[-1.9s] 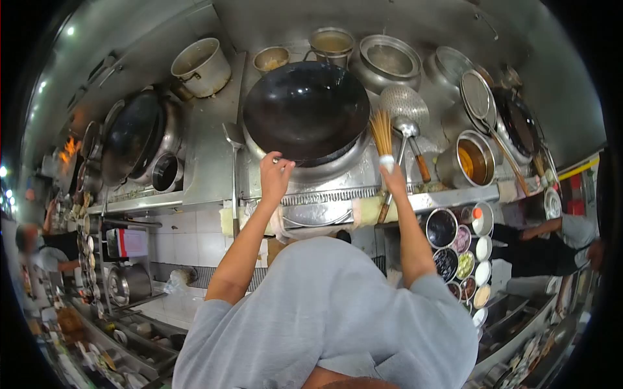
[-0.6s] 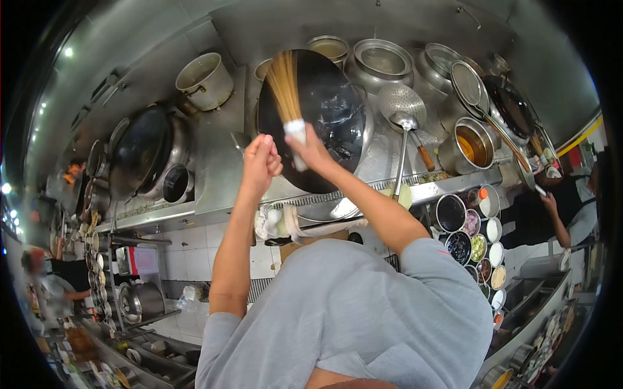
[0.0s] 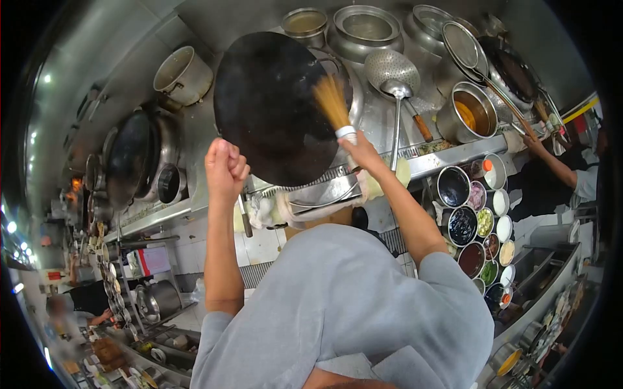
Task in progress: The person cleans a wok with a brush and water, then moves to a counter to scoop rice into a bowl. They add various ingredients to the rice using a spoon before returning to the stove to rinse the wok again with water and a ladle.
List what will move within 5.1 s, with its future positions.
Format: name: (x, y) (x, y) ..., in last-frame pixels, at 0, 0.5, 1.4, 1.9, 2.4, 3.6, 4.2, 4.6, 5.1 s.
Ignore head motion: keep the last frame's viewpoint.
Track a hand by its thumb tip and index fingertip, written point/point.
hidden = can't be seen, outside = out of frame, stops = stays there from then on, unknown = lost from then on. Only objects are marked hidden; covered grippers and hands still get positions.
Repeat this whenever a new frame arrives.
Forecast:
black wok: (279, 109) (270, 109) (284, 101) (282, 97) (299, 87) (280, 103) (288, 94) (292, 90) (286, 86)
bamboo wok brush: (340, 119) (297, 186) (379, 49) (351, 53) (274, 25) (319, 37) (392, 111) (392, 126) (374, 150)
left hand: (221, 138)/(230, 155) (214, 150)/(224, 164) (237, 152)/(249, 157) (225, 138)/(237, 144) (257, 134)/(263, 140) (206, 93)/(206, 100) (245, 140)/(252, 141) (288, 141)/(290, 137) (298, 138)/(300, 132)
right hand: (332, 145)/(343, 137) (328, 188)/(329, 168) (377, 68)/(392, 60) (361, 59)/(367, 55) (289, 40)/(292, 21) (328, 37)/(333, 34) (388, 133)/(402, 125) (372, 152)/(385, 148) (370, 176)/(379, 168)

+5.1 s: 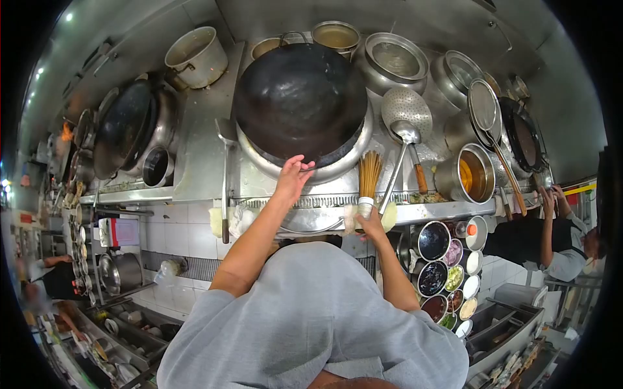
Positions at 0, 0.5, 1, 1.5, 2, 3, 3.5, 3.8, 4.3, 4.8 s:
bamboo wok brush: (368, 188) (381, 179) (365, 188) stops
long steel ladle: (397, 163) (397, 163) (397, 163) (404, 172) (354, 172) (362, 180) stops
left hand: (298, 162)/(302, 156) (303, 175)/(308, 165) (311, 168)/(316, 161) (316, 177)/(317, 165) (315, 187)/(314, 181) (264, 259)/(265, 259) (297, 276)/(294, 276) (289, 313)/(287, 309) (311, 307)/(311, 305) (354, 335)/(349, 328)
right hand: (357, 214)/(369, 207) (375, 200)/(375, 197) (355, 210)/(365, 203) (387, 208)/(394, 202) (374, 224)/(379, 218) (298, 346)/(301, 345) (367, 379)/(366, 387) (379, 385)/(365, 384) (374, 385)/outside (359, 381)/(372, 381)

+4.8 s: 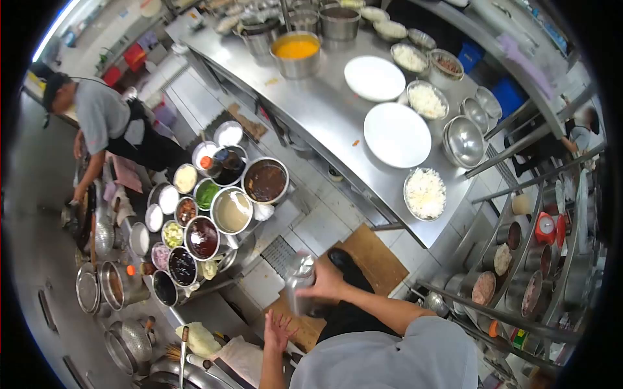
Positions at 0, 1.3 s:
steel flask: (301, 284) (222, 355)
left hand: (269, 316)/(277, 310) outside/(163, 366)
right hand: (298, 293)/(302, 251) (257, 361)/(227, 330)

